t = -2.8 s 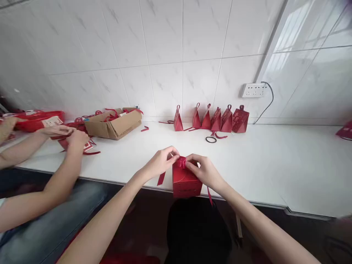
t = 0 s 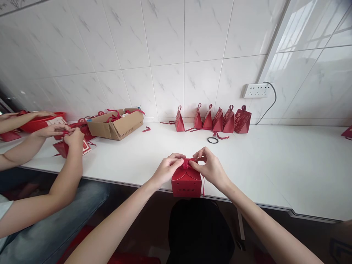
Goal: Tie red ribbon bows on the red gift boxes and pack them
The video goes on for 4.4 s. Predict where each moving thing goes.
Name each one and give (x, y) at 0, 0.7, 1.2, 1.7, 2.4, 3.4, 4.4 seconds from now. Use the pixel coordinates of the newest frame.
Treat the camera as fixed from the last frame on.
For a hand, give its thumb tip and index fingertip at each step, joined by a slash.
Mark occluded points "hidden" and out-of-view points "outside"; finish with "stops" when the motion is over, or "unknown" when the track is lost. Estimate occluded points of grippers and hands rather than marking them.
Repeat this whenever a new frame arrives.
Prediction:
left hand: (184, 159)/(186, 169) (184, 162)/(191, 168) (178, 164)/(180, 174) (170, 170)/(174, 172) (177, 168)/(177, 172) (177, 165)/(177, 173) (169, 149)/(165, 148)
right hand: (191, 160)/(198, 161) (189, 168)/(186, 170) (197, 167)/(192, 168) (204, 170)/(200, 172) (193, 167)/(206, 179) (200, 167)/(207, 182) (212, 171)/(209, 176)

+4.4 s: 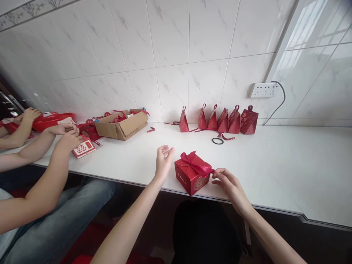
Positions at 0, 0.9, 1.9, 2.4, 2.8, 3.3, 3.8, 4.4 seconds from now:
small red hexagonal gift box with ribbon bow: (193, 174) (177, 169) (180, 175) (178, 175) stops
left hand: (173, 149)/(169, 148) (172, 159)/(168, 154) (181, 163)/(173, 160) (161, 159)/(164, 165) (170, 169)/(166, 177) (174, 193)/(169, 195) (170, 153)/(161, 165) (168, 160)/(160, 172)
right hand: (217, 172)/(215, 177) (189, 160)/(191, 176) (186, 183)/(195, 195) (193, 160)/(193, 163) (180, 165)/(177, 166) (181, 165)/(178, 167) (191, 153)/(195, 163) (189, 162)/(193, 170)

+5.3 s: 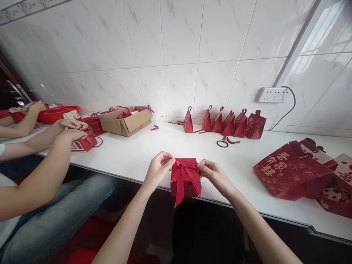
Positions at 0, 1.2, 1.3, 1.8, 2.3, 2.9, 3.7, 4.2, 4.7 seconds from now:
small red hexagonal gift box with ribbon bow: (185, 177) (186, 179) (186, 178) (185, 175) (174, 149) (167, 140) (172, 137) (157, 136) (146, 135)
left hand: (174, 159)/(172, 160) (171, 163)/(169, 166) (171, 161)/(168, 166) (183, 163)/(174, 153) (166, 167)/(160, 161) (177, 145)/(159, 140) (161, 135)/(169, 141) unknown
right hand: (196, 162)/(199, 172) (198, 166)/(200, 174) (198, 164)/(200, 173) (195, 187)/(197, 157) (176, 156)/(180, 141) (195, 198)/(187, 187) (195, 198)/(190, 188) (196, 198)/(189, 187) (277, 188)/(296, 185)

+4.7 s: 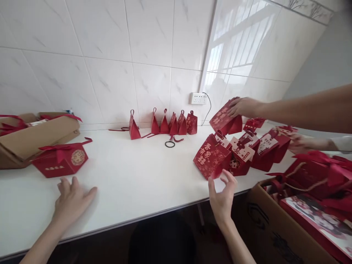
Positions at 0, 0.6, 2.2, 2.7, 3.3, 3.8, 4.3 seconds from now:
red triangular gift bag with gold characters and floral print: (212, 157) (164, 215) (171, 188) (155, 153) (165, 144) (160, 145) (171, 149)
right hand: (209, 178)/(219, 171) (176, 202)/(172, 185) (161, 162)/(153, 169) (159, 145)/(156, 145) (167, 146)/(166, 145) (162, 147)/(157, 145) (168, 145)/(165, 146)

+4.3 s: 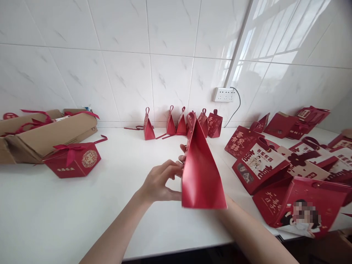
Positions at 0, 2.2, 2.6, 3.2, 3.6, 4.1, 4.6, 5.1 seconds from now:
red triangular gift bag with gold characters and floral print: (201, 169) (34, 180) stops
red triangular gift bag with cartoon bride and groom: (301, 205) (308, 202) (322, 227) (178, 171) (181, 185) (193, 204) (173, 175) (165, 170)
right hand: (191, 155)/(186, 155) (286, 202)/(314, 192) outside/(341, 236) (182, 161)/(180, 161) (184, 173)/(182, 173) unknown

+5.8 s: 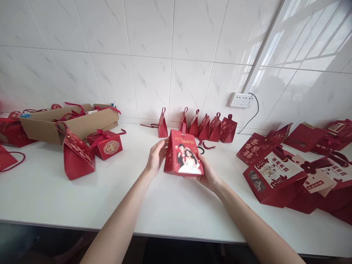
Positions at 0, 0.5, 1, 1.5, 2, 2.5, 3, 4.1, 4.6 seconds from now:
red triangular gift bag with cartoon bride and groom: (184, 155) (191, 154) (193, 150) (185, 157) (186, 155) (153, 134) (75, 187) (85, 160) (85, 160)
left hand: (166, 140)/(173, 140) (177, 145)/(183, 151) (185, 155)/(187, 148) (176, 148)/(180, 152) (178, 150)/(182, 153) (161, 155)/(143, 143) (71, 214)/(47, 194) (115, 181)/(116, 178) (115, 182)/(116, 179)
right hand: (196, 154)/(186, 158) (202, 150)/(187, 157) (203, 150)/(194, 152) (191, 160)/(194, 150) (193, 159)/(196, 152) (192, 163)/(197, 150) (189, 169)/(189, 163) (204, 205)/(198, 201) (284, 168)/(278, 160)

